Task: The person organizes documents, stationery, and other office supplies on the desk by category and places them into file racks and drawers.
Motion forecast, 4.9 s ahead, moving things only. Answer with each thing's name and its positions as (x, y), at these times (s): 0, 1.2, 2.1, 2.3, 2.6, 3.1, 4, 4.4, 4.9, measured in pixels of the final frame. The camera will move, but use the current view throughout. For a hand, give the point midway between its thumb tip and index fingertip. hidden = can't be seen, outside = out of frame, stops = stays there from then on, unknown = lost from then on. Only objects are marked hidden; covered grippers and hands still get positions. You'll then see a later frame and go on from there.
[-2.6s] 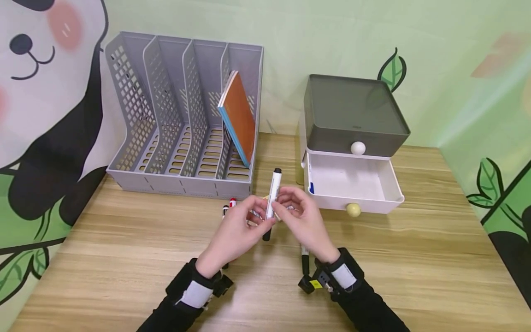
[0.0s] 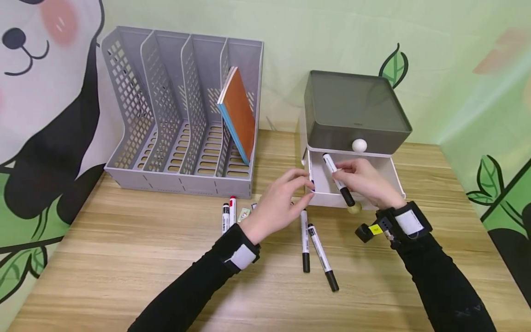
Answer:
white marker with black cap: (338, 179) (316, 173) stops
white marker with black cap: (226, 221) (226, 221) (226, 221) (226, 221) (226, 221) (223, 236) (216, 236) (229, 220) (262, 212)
left hand: (307, 190) (305, 191) (272, 198) (256, 202) (242, 210) (227, 218) (221, 229) (234, 213) (266, 205)
right hand: (323, 172) (315, 166) (319, 179) (309, 189) (294, 203) (285, 211) (277, 212) (277, 210) (280, 198)

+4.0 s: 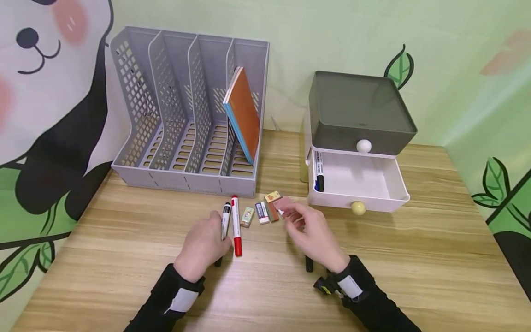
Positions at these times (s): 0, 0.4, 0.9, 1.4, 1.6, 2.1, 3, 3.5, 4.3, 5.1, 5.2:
white marker with black cap: (223, 232) (237, 216) (272, 206) (290, 202) (293, 201) (305, 194) (345, 180) (348, 176) (345, 168) (328, 173) (327, 171)
left hand: (225, 228) (238, 212) (270, 204) (285, 205) (286, 206) (287, 199) (307, 189) (311, 192) stops
right hand: (281, 212) (281, 210) (284, 197) (285, 190) (287, 190) (300, 184) (331, 164) (335, 169) (337, 167) (321, 174) (320, 174)

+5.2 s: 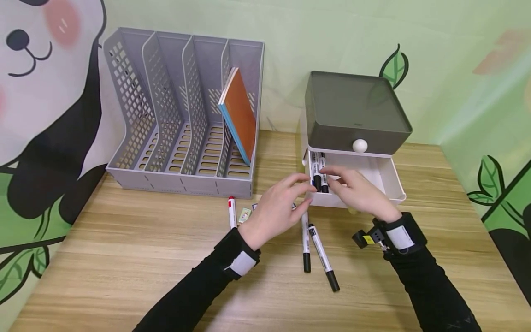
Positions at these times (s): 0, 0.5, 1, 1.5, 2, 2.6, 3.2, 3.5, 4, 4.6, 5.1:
white marker with red cap: (232, 214) (232, 214) (232, 214) (232, 214) (232, 227) (226, 223) (250, 207) (270, 201) (285, 198) (296, 182) (306, 178)
left hand: (307, 193) (299, 192) (257, 201) (237, 212) (231, 222) (224, 226) (248, 215) (264, 210) (278, 208) (284, 208) (294, 206)
right hand: (316, 174) (321, 172) (307, 187) (277, 199) (275, 202) (275, 202) (277, 198) (279, 190) (284, 187) (293, 181) (300, 178)

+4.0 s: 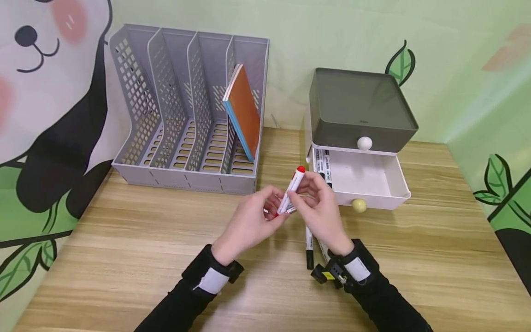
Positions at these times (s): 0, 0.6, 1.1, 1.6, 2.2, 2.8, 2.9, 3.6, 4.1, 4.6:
white marker with red cap: (289, 195) (300, 179) (310, 176) (340, 173) (351, 177) (353, 173) (352, 172) (334, 171) stops
left hand: (281, 205) (288, 205) (297, 203) (310, 188) (313, 189) (312, 189) (312, 189) (312, 188) (312, 190) (309, 207)
right hand: (288, 184) (297, 178) (304, 175) (330, 165) (339, 168) (344, 166) (344, 165) (331, 170) (334, 168) (338, 177)

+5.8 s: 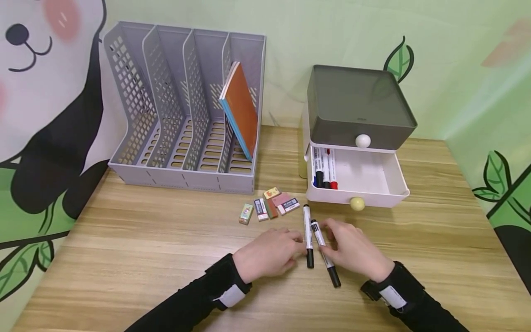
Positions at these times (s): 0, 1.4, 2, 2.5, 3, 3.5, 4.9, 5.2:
white marker with black cap: (325, 253) (329, 237) (327, 232) (324, 230) (341, 205) (357, 182) (341, 170) (341, 170)
left hand: (295, 251) (304, 217) (306, 214) (305, 200) (310, 183) (313, 190) stops

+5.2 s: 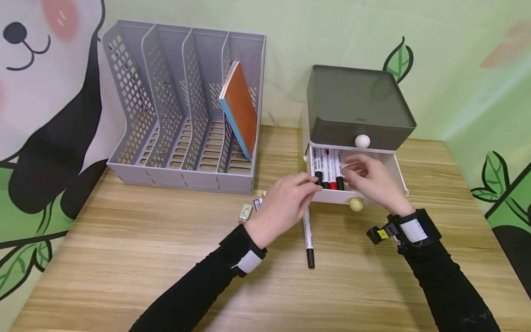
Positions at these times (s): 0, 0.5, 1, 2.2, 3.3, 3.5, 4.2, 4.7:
white marker with black cap: (309, 237) (309, 237) (309, 237) (307, 236) (313, 233) (316, 233) (328, 223) (347, 201)
left hand: (311, 189) (307, 194) (295, 205) (278, 222) (278, 222) (278, 218) (289, 204) (303, 193)
right hand: (334, 167) (338, 169) (337, 181) (300, 226) (308, 233) (309, 232) (317, 219) (334, 194)

